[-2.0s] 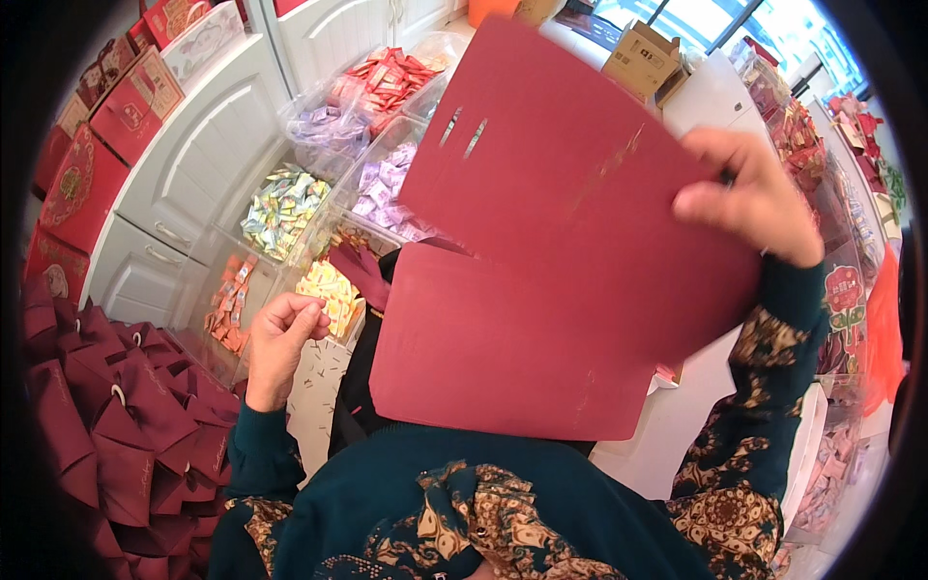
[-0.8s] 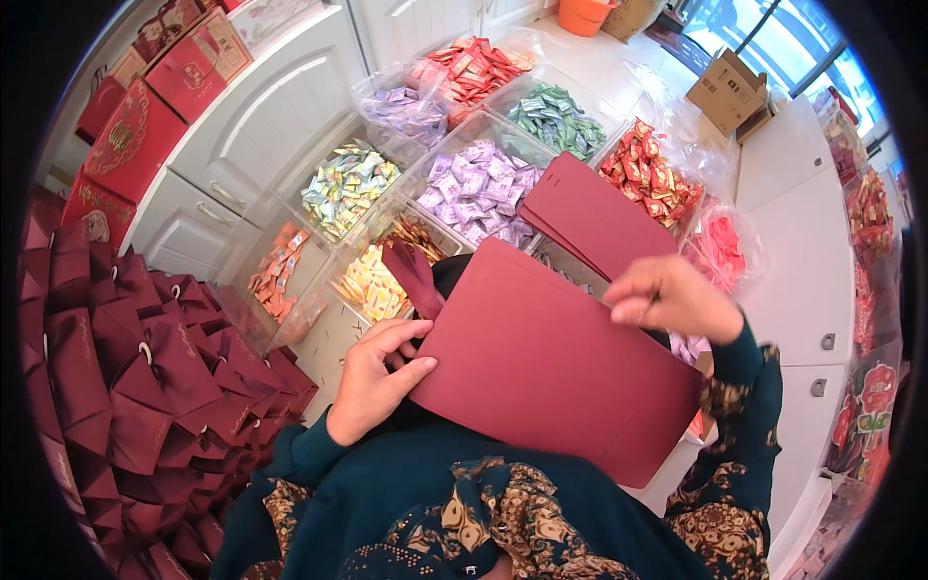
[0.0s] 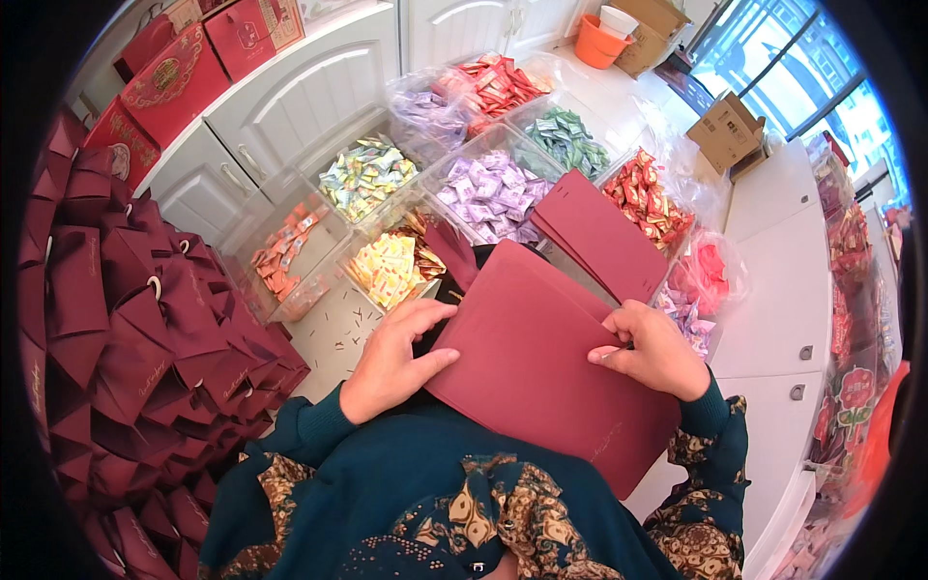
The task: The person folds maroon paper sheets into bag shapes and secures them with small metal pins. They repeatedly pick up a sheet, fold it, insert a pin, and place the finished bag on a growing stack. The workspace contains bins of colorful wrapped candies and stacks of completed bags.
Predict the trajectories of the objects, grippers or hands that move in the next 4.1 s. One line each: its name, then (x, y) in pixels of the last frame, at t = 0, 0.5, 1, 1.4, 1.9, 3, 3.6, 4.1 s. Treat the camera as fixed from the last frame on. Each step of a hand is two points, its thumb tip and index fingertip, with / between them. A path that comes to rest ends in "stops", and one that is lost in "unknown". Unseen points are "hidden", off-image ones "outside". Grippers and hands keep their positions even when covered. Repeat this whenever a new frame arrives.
maroon paper sheet: (548, 362) (549, 365) (516, 324) (563, 288) (564, 297) (494, 350) stops
small metal pin tool: (616, 349) (637, 347) (635, 310) (768, 376) (770, 369) (454, 290) (443, 289) (431, 284)
left hand: (451, 353)/(454, 307) (469, 352)/(478, 309) (407, 293)/(413, 252) (440, 277)/(435, 233) (429, 274)/(442, 248) (445, 324)/(462, 281) (439, 319)/(454, 296) (440, 320)/(449, 290)
right hand: (598, 357)/(615, 334) (604, 358)/(620, 352) (608, 330)/(610, 317) (758, 381)/(748, 360) (756, 353)/(750, 339) (465, 288)/(468, 286) (467, 284)/(466, 281) (452, 278)/(449, 280)

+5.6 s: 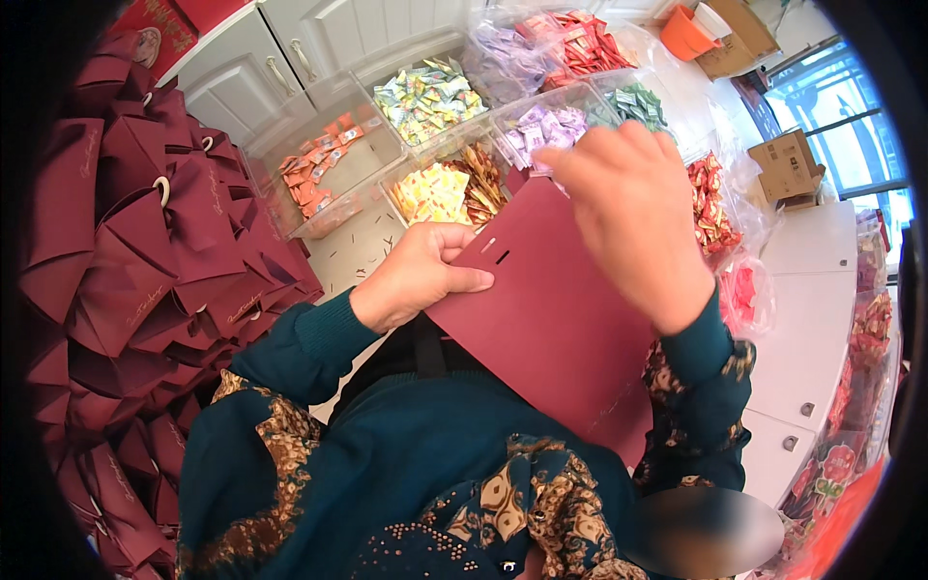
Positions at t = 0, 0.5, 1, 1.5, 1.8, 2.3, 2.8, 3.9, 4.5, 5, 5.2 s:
maroon paper sheet: (558, 316) (545, 316) (539, 322) (570, 339) (622, 329) (715, 200) (638, 316) (587, 334) (581, 336) stops
small metal pin tool: (558, 186) (582, 201) (572, 211) (581, 227) (715, 217) (780, 379) (789, 448) (554, 256) (563, 241) (533, 241) (532, 240)
left hand: (490, 279)/(495, 259) (455, 259)/(493, 262) (478, 282)/(489, 282) (471, 299)/(478, 293) (502, 319)/(513, 305) (504, 252)/(523, 231) (519, 248)/(538, 215) (533, 289)/(564, 246) (531, 284)/(556, 237) stops
right hand: (553, 197)/(558, 187) (550, 221)/(556, 213) (542, 235)/(554, 223) (546, 252)/(567, 249) (673, 217)/(648, 209) (859, 295)/(854, 254) (812, 455)/(811, 423) (568, 250)/(574, 244) (584, 243)/(583, 236) (549, 237)/(556, 236) (549, 233)/(556, 235)

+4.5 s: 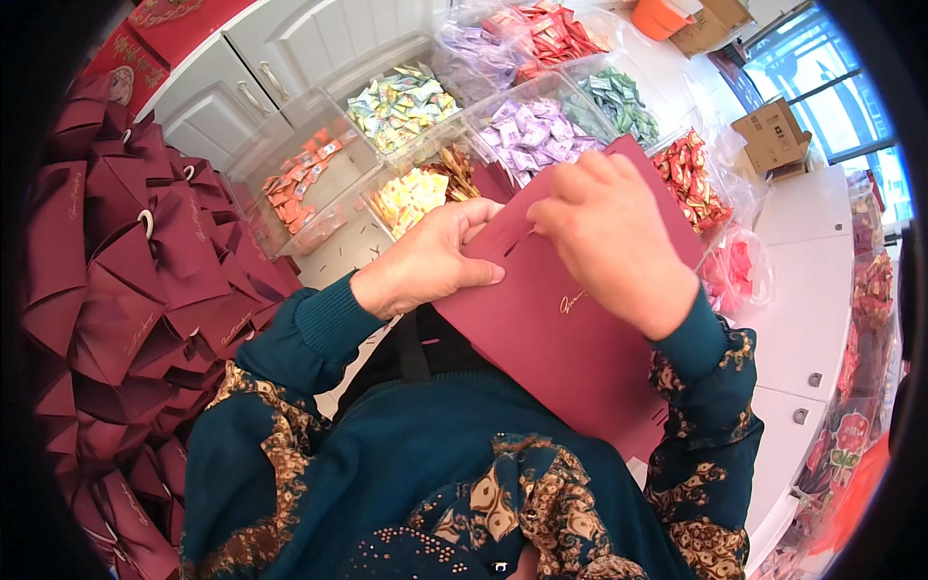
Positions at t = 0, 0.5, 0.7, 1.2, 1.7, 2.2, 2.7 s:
maroon paper sheet: (563, 326) (558, 330) (557, 331) (553, 340) (549, 323) (539, 313) (534, 325)
small metal pin tool: (532, 232) (502, 235) (501, 234) (509, 208) (518, 178) (561, 196) (474, 239)
left hand: (505, 279)/(527, 229) (498, 282)/(525, 230) (498, 281)/(526, 228) (500, 280)/(524, 230) (477, 274)/(494, 246) (475, 274)/(490, 223) (476, 277)/(492, 220)
right hand: (553, 231)/(552, 224) (518, 229)/(525, 227) (518, 226)/(525, 226) (513, 232)/(516, 229) (537, 196)/(541, 174) (545, 209)/(556, 173) (491, 226)/(497, 221)

